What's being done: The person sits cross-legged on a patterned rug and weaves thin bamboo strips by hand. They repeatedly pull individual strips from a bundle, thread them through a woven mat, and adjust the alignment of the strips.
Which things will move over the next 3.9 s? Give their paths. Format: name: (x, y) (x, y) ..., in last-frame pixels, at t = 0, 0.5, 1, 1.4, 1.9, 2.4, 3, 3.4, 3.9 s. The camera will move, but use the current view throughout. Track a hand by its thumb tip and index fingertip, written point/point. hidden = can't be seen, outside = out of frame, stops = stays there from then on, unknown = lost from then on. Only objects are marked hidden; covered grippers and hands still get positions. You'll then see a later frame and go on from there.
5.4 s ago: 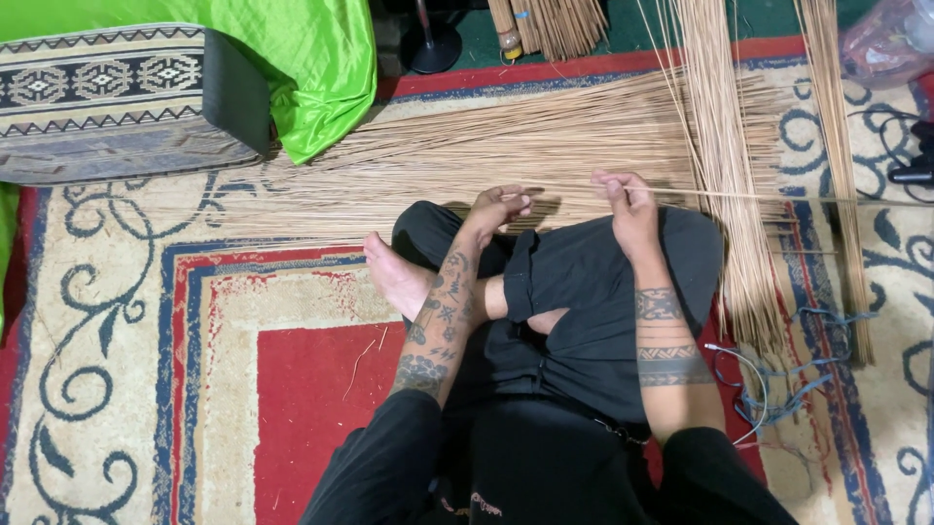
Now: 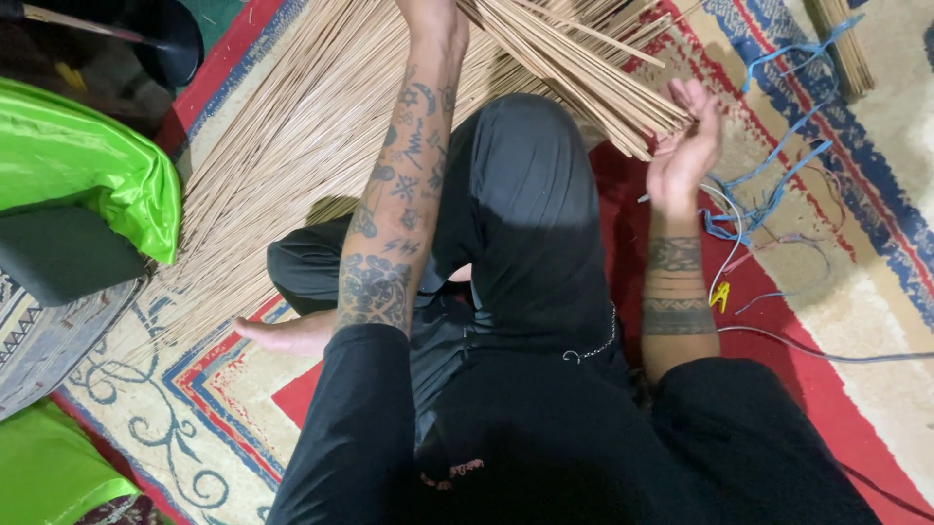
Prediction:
thick bundle of bamboo strips: (547, 51) (525, 43) outside outside outside outside stops
right hand: (717, 104)/(691, 83) (613, 102)/(620, 32) (613, 45)/(602, 54) (589, 43)/(612, 36) (630, 13)/(632, 1) outside (423, 101)/(411, 102) (415, 128)/(403, 135) (448, 97)/(430, 114)

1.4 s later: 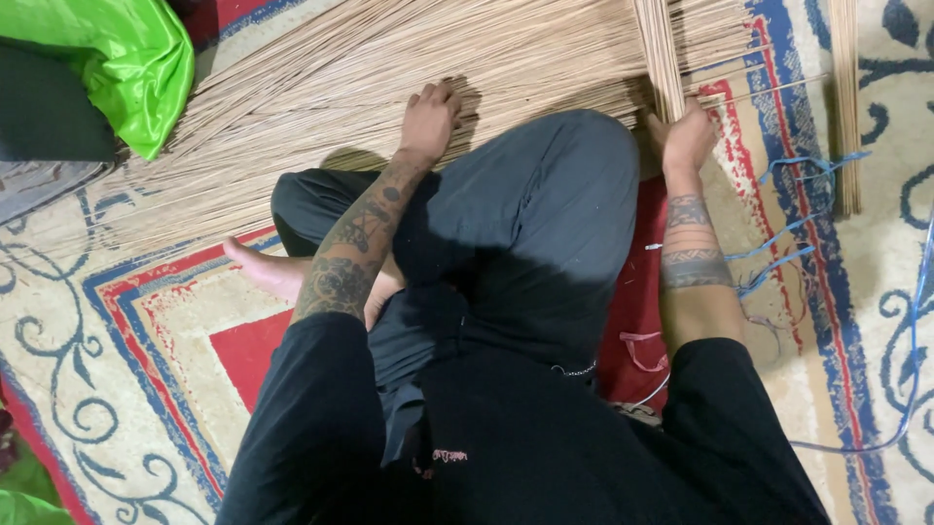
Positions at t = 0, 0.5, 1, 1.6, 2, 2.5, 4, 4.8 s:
single thin bamboo strip: hidden hidden hidden hidden (488, 163) (484, 154) (478, 141) (490, 138)
left hand: (455, 120)/(456, 106) (359, 110)/(363, 115) (315, 95)/(316, 91) (443, 177)/(443, 165) (446, 185)/(450, 173) (436, 178)/(439, 163) (296, 147)/(298, 140) (328, 142)/(331, 133)
right hand: (651, 114)/(674, 116) (694, 102)/(699, 93) (680, 52)/(702, 37) (532, 114)/(519, 111) (508, 135)/(491, 137) (550, 118)/(524, 128) (531, 138)/(518, 129) (536, 130)/(524, 122)

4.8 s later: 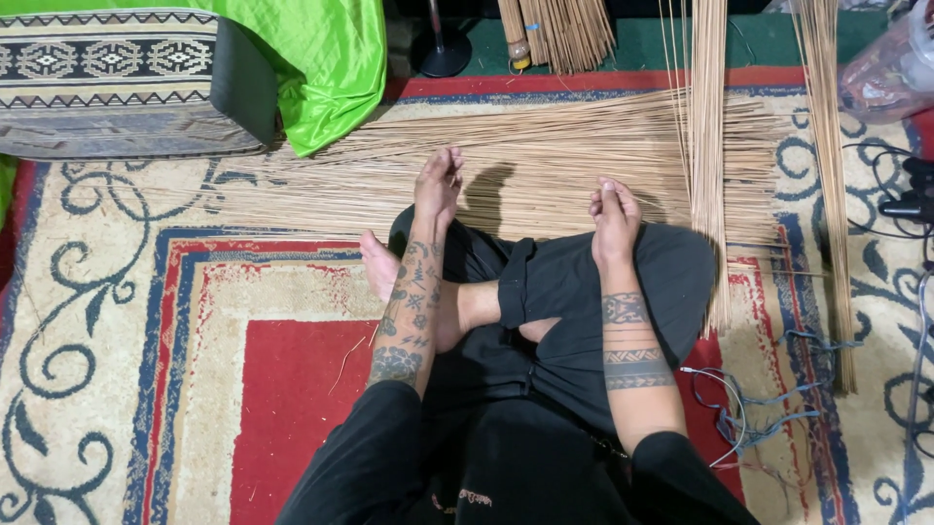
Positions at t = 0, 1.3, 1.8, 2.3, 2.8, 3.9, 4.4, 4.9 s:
single thin bamboo strip: (569, 184) (568, 180) (582, 187) (575, 186) (580, 188) (573, 186) (559, 186) (506, 179)
left hand: (445, 153)/(450, 148) (429, 155)/(435, 151) (443, 152)/(446, 154) (434, 151)/(436, 157) (451, 154)/(455, 149) (448, 156)/(454, 155) (463, 154)/(468, 149) (477, 160)/(482, 153)

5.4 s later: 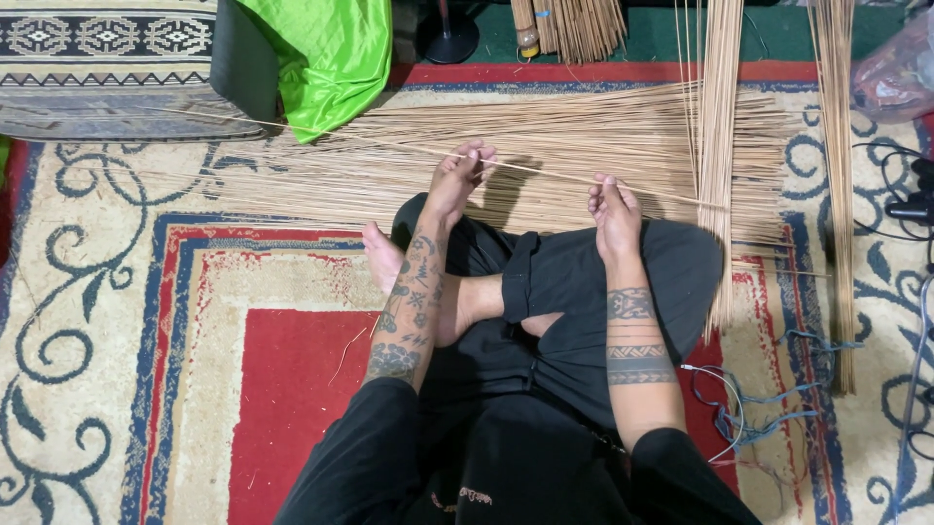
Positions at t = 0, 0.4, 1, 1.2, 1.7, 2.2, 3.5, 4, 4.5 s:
single thin bamboo strip: (438, 152) (396, 145) (375, 144) (368, 142) (359, 141) (330, 129) (330, 134) (331, 126) (366, 152)
left hand: (475, 148)/(481, 141) (459, 141)/(467, 148) (451, 144)/(453, 154) (478, 151)/(476, 146) (470, 147)/(470, 145) (465, 145)/(463, 156) (462, 147)/(465, 142) (465, 146)/(468, 154) (509, 168)/(514, 164)
right hand: (608, 175)/(596, 174) (626, 177)/(616, 174) (622, 175)/(611, 173) (608, 178)/(597, 176) (605, 179)/(597, 176) (591, 184)/(587, 178) (594, 185)/(592, 178) (591, 185)/(590, 178) (590, 182)/(584, 182)

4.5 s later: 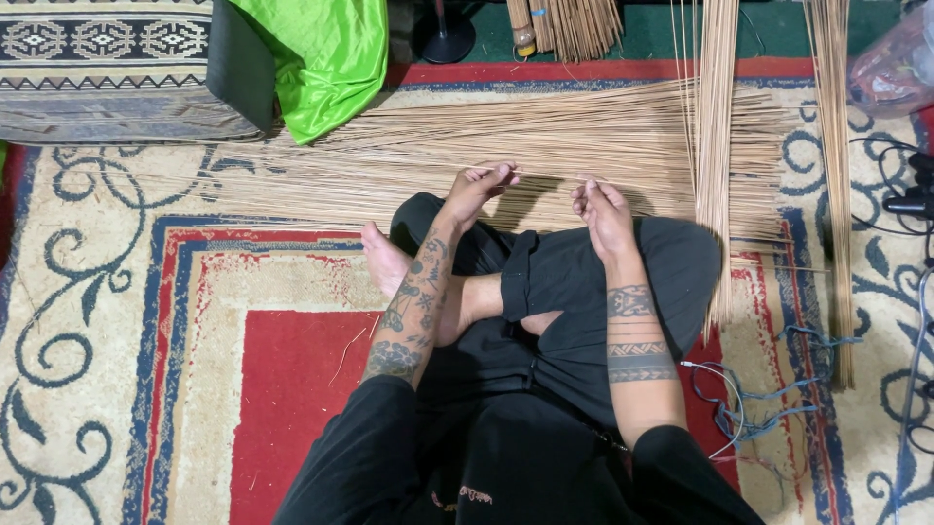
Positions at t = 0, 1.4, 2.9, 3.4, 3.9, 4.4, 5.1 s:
single thin bamboo strip: (365, 152) (510, 170) (510, 175) (533, 175) (546, 178) (556, 177) (564, 180)
left hand: (508, 167)/(513, 163) (494, 169)/(493, 169) (442, 152)/(451, 143) (456, 156)/(462, 150) (455, 156)/(460, 151) (455, 156)/(455, 150) (448, 154)/(451, 149)
right hand: (589, 181)/(583, 180) (614, 176)/(599, 180) (614, 178)/(599, 183) (608, 178)/(596, 180) (607, 177)/(595, 180) (606, 177)/(594, 179) (596, 178)/(587, 177)

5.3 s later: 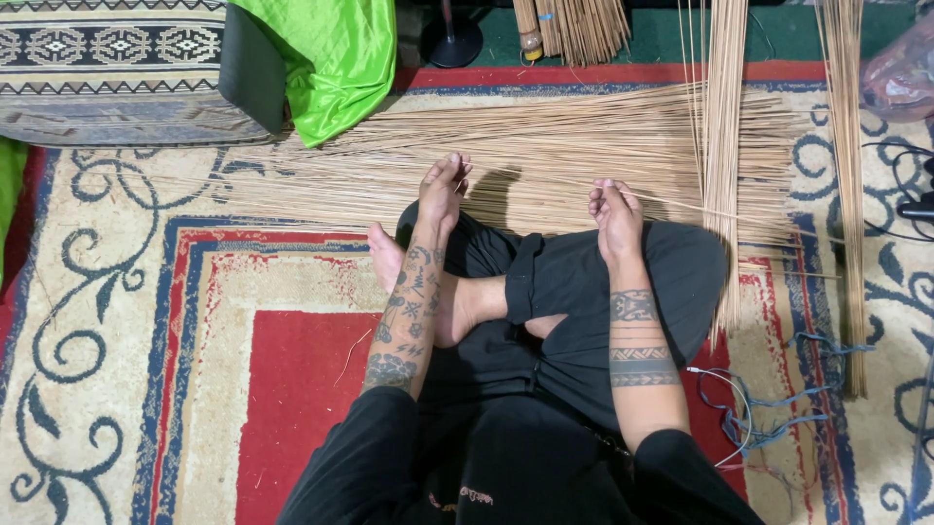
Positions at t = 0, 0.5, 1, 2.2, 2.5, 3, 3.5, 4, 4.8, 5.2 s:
single thin bamboo strip: (569, 182) (576, 182) (584, 187) (598, 189) (598, 188) (598, 187) (586, 183) (585, 188) (577, 182) (576, 186)
left hand: (455, 157)/(457, 159) (458, 156)/(460, 153) (476, 164)/(476, 156) (459, 159)/(464, 149) (457, 157)/(461, 153) (456, 156)/(461, 157) (422, 154)/(435, 149) (443, 155)/(456, 155) (442, 156)/(449, 151) (456, 155)/(460, 155)
right hand: (608, 179)/(597, 179) (605, 180)/(597, 180) (605, 181)/(596, 180) (606, 180)/(597, 180) (604, 181)/(596, 180) (604, 181)/(596, 179) (632, 179)/(620, 179) (616, 179)/(607, 179) stops

